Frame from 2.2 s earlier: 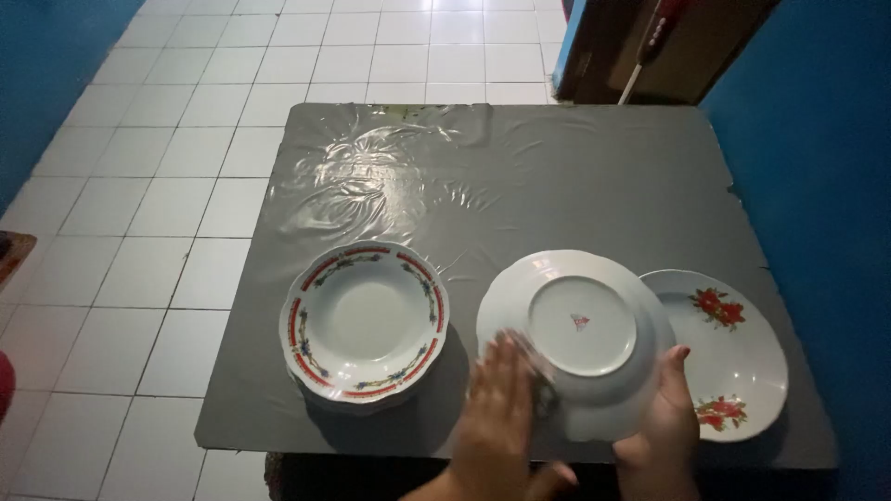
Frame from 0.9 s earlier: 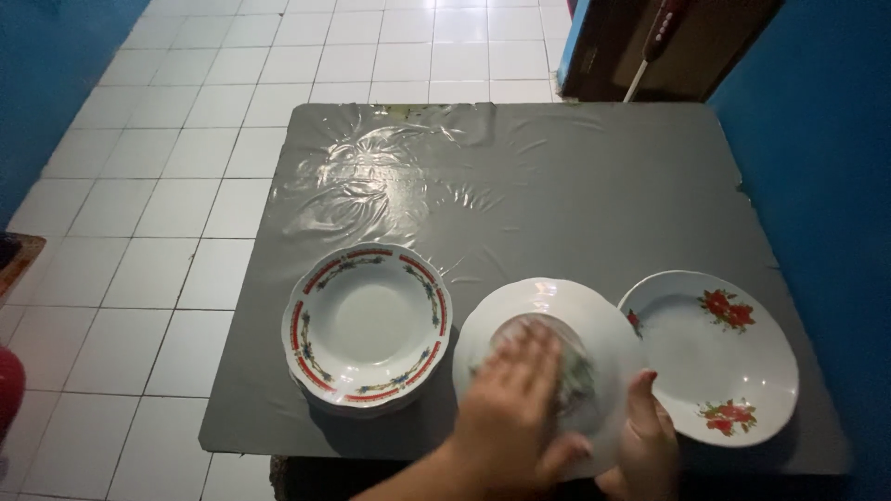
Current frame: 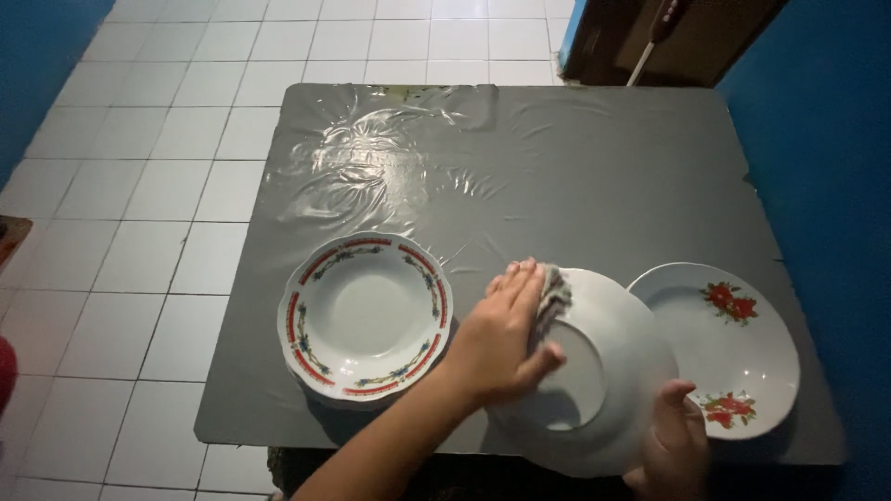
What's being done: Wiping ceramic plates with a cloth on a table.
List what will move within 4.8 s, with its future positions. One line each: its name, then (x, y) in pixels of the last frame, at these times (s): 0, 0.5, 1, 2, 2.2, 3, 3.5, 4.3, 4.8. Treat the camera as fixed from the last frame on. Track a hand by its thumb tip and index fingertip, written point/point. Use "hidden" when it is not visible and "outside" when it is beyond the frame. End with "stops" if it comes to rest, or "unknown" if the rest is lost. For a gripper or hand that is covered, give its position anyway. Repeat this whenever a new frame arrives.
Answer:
white scalloped plate with pink flowers: (578, 372) (579, 367) (587, 364) (587, 348) (566, 364) (604, 345) (582, 355) (626, 342) (583, 351)
small green cloth: (548, 299) (565, 306) (549, 316) (535, 337) (522, 291) (586, 396) (648, 354) (548, 362) (612, 365)
left hand: (567, 349)/(535, 267) (586, 372)/(551, 275) (544, 371)/(535, 284) (545, 390)/(512, 298) (519, 313)/(513, 271) (601, 484)/(574, 382) (665, 447)/(636, 326) (578, 411)/(517, 318) (631, 453)/(591, 335)
right hand: (650, 403)/(620, 393) (646, 435)/(683, 384) (707, 369)/(626, 348) (703, 360)/(631, 335) (678, 360)/(612, 343) (730, 372)/(682, 346) (680, 484)/(672, 462) (681, 386)/(691, 360) (647, 398)/(688, 367)

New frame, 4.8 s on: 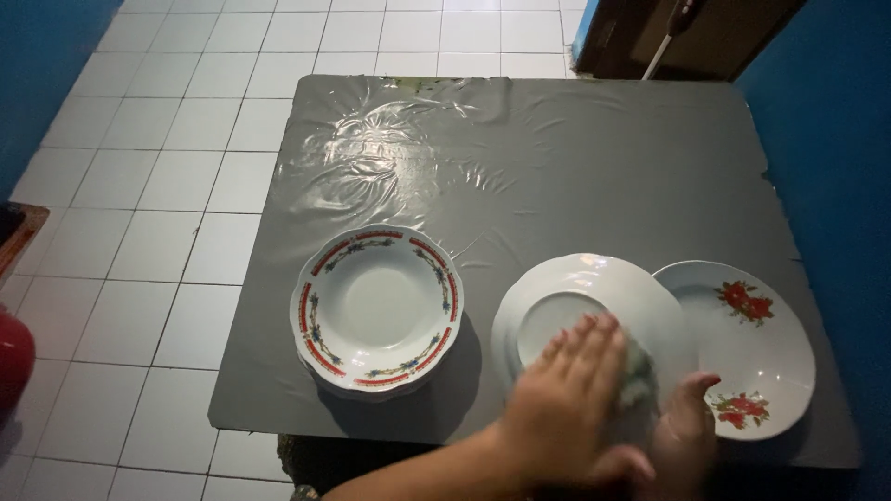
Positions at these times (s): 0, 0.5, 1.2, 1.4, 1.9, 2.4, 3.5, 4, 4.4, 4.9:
white scalloped plate with pink flowers: (593, 352) (585, 357) (564, 354) (565, 354) (571, 368) (569, 374) (597, 352) (597, 340) (587, 331) (587, 313)
small green cloth: (625, 370) (592, 350) (596, 387) (596, 385) (563, 305) (534, 290) (545, 322) (536, 313) (512, 310) (549, 369)
left hand: (644, 461)/(604, 337) (615, 422)/(573, 313) (618, 471)/(591, 361) (615, 470)/(589, 365) (563, 317)/(549, 265) (539, 337)/(520, 268) (570, 404)/(529, 308) (566, 397)/(512, 306) (542, 370)/(491, 294) (586, 465)/(539, 374)
right hand: (658, 402)/(701, 371) (721, 368)/(655, 340) (685, 362)/(611, 340) (683, 361)/(611, 335) (685, 371)/(618, 349) (686, 376)/(616, 361) (718, 372)/(655, 339) (714, 361)/(651, 323) (697, 353)/(646, 323) (719, 360)/(680, 350)

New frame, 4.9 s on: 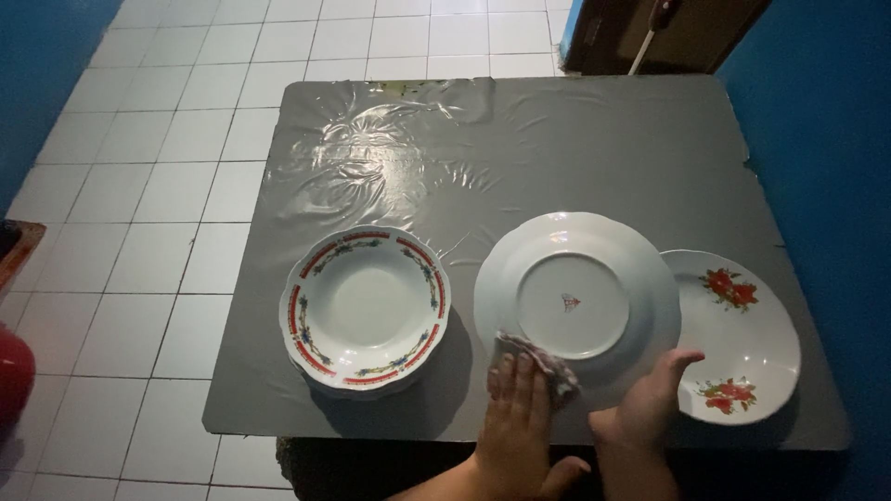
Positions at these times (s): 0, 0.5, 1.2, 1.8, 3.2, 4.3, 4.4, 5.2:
white scalloped plate with pink flowers: (576, 310) (561, 331) (570, 343) (608, 340) (568, 342) (578, 351) (572, 357) (600, 347)
small green cloth: (540, 367) (608, 339) (606, 292) (535, 321) (584, 367) (530, 296) (534, 288) (497, 333)
left hand: (579, 462)/(530, 372) (640, 467)/(620, 354) (633, 420)/(607, 300) (564, 398)/(512, 310) (607, 460)/(585, 373) (540, 349)/(513, 276) (531, 336)/(517, 270) (483, 334)/(493, 310)
right hand: (705, 352)/(669, 344) (684, 369)/(616, 347) (705, 446)/(648, 406) (722, 360)/(659, 320) (684, 358)/(609, 340) (688, 365)/(631, 338) (681, 365)/(622, 342) (682, 384)/(638, 370)

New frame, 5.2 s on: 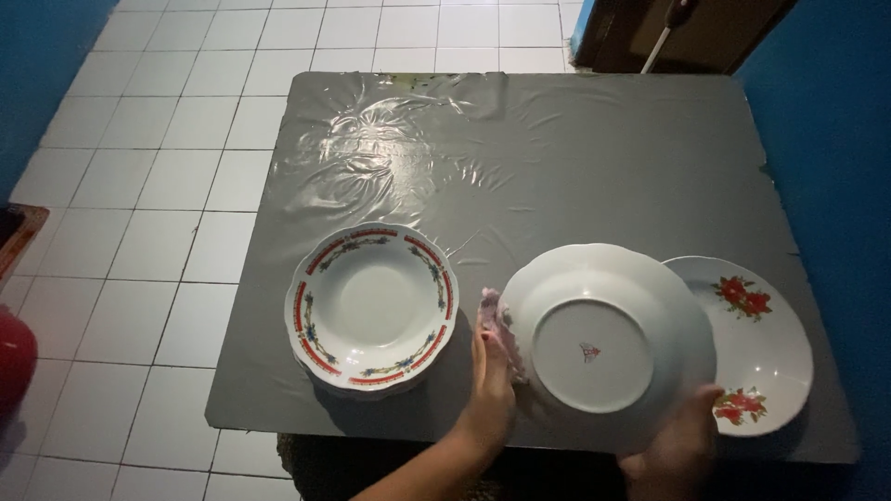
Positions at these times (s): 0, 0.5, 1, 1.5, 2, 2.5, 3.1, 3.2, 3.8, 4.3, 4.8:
white scalloped plate with pink flowers: (606, 348) (604, 344) (593, 371) (592, 336) (581, 321) (597, 338) (595, 356) (596, 338) (579, 334) (573, 351) (574, 334)
small green cloth: (501, 331) (494, 336) (504, 306) (488, 324) (478, 338) (484, 323) (493, 314) (491, 315) (467, 333) (467, 319) (458, 322)
left hand: (487, 332)/(497, 307) (470, 339)/(492, 292) (472, 302)/(491, 273) (468, 319)/(490, 298) (506, 336)/(496, 331) (504, 332)/(506, 310) (512, 324)/(512, 301) (510, 327)/(507, 304) (490, 335)/(496, 338) (487, 314)/(499, 318) (458, 330)/(486, 353)
right hand: (688, 387)/(643, 371) (703, 378)/(674, 369) (683, 369)/(652, 374) (685, 364)/(653, 361) (645, 379)/(630, 360) (702, 449)/(658, 423) (662, 341)/(644, 324) (663, 342)/(655, 323) (639, 383)/(628, 362) (654, 328)/(602, 313) (636, 355)/(647, 335)

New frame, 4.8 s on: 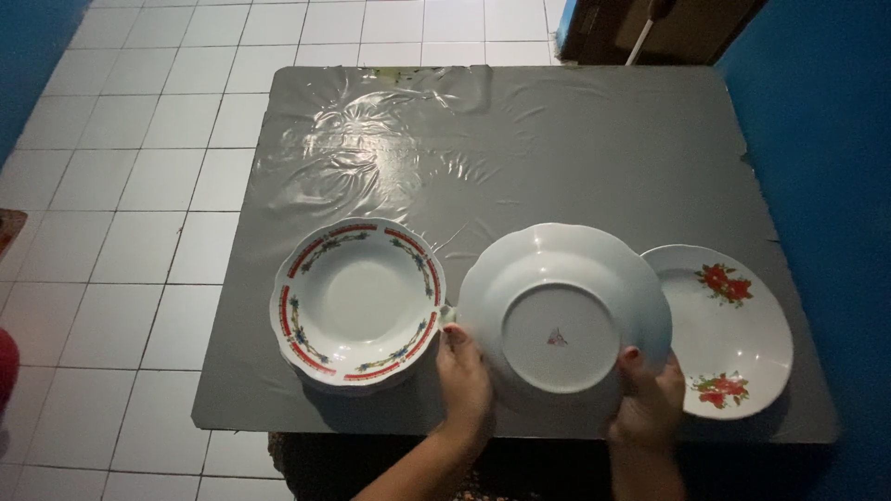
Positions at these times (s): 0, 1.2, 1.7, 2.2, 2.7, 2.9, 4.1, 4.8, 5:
white scalloped plate with pink flowers: (562, 328) (582, 305) (581, 344) (552, 347) (549, 344) (553, 346) (553, 351) (546, 356) (545, 353)
small green cloth: (447, 319) (506, 377) (519, 357) hidden hidden hidden (573, 382) (583, 374) (550, 323)
left hand: (447, 327)/(475, 349) (552, 383)/(550, 389) (520, 355)/(532, 325) (483, 362)/(523, 342) (471, 359)/(509, 343) (480, 348)/(496, 321) (577, 425)/(561, 380) (568, 415)/(586, 386) (536, 368)/(553, 337)
right hand: (622, 347)/(633, 328) (647, 371)/(593, 331) (593, 415)/(591, 388) (566, 412)/(563, 389) (665, 335)/(613, 313) (632, 340)/(598, 341) (633, 350)/(608, 341) (624, 357)/(601, 348) (630, 355)/(604, 340)

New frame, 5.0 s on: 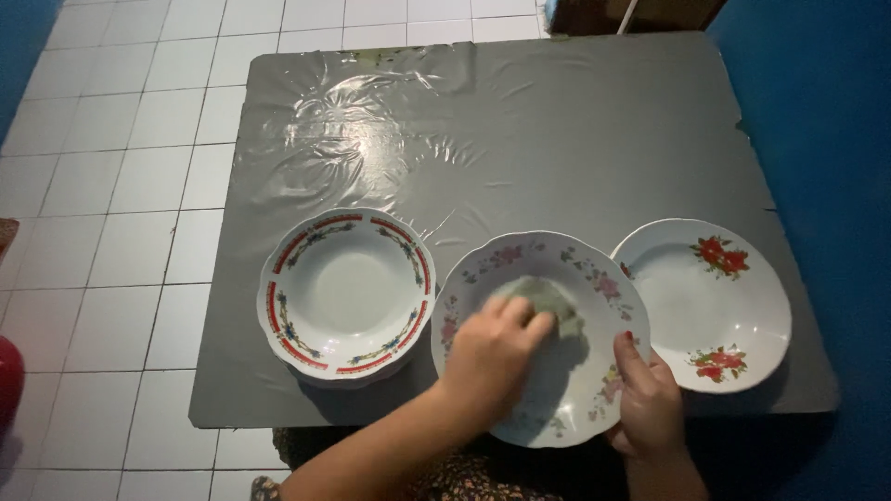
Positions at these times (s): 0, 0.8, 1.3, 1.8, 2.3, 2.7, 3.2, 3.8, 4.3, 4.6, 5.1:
white scalloped plate with pink flowers: (540, 338) (547, 337) (546, 320) (568, 317) (584, 312) (560, 326) (523, 350) (569, 321) (575, 312) (568, 301) (532, 318)
small green cloth: (543, 308) (578, 383) (575, 354) (546, 370) (526, 351) (502, 340) (538, 279) (565, 375) (562, 375) (565, 358) (588, 320)
left hand: (531, 354)/(546, 322) (556, 403)/(576, 369) (565, 399)/(579, 370) (539, 419)/(553, 389) (521, 402)/(534, 372) (492, 375)/(510, 353) (516, 316)/(540, 281) (546, 403)/(559, 377) (543, 419)/(554, 399) (552, 399)/(559, 369) (589, 351)/(585, 334)
right hand: (626, 336)/(599, 322) (655, 327)/(609, 321) (644, 324)/(606, 320) (669, 317)/(631, 308) (684, 317)/(648, 314) (659, 331)/(623, 326) (616, 332)/(582, 339) (698, 321)/(632, 307) (706, 315)/(644, 303) (704, 322)/(653, 318) (655, 326)/(600, 338)

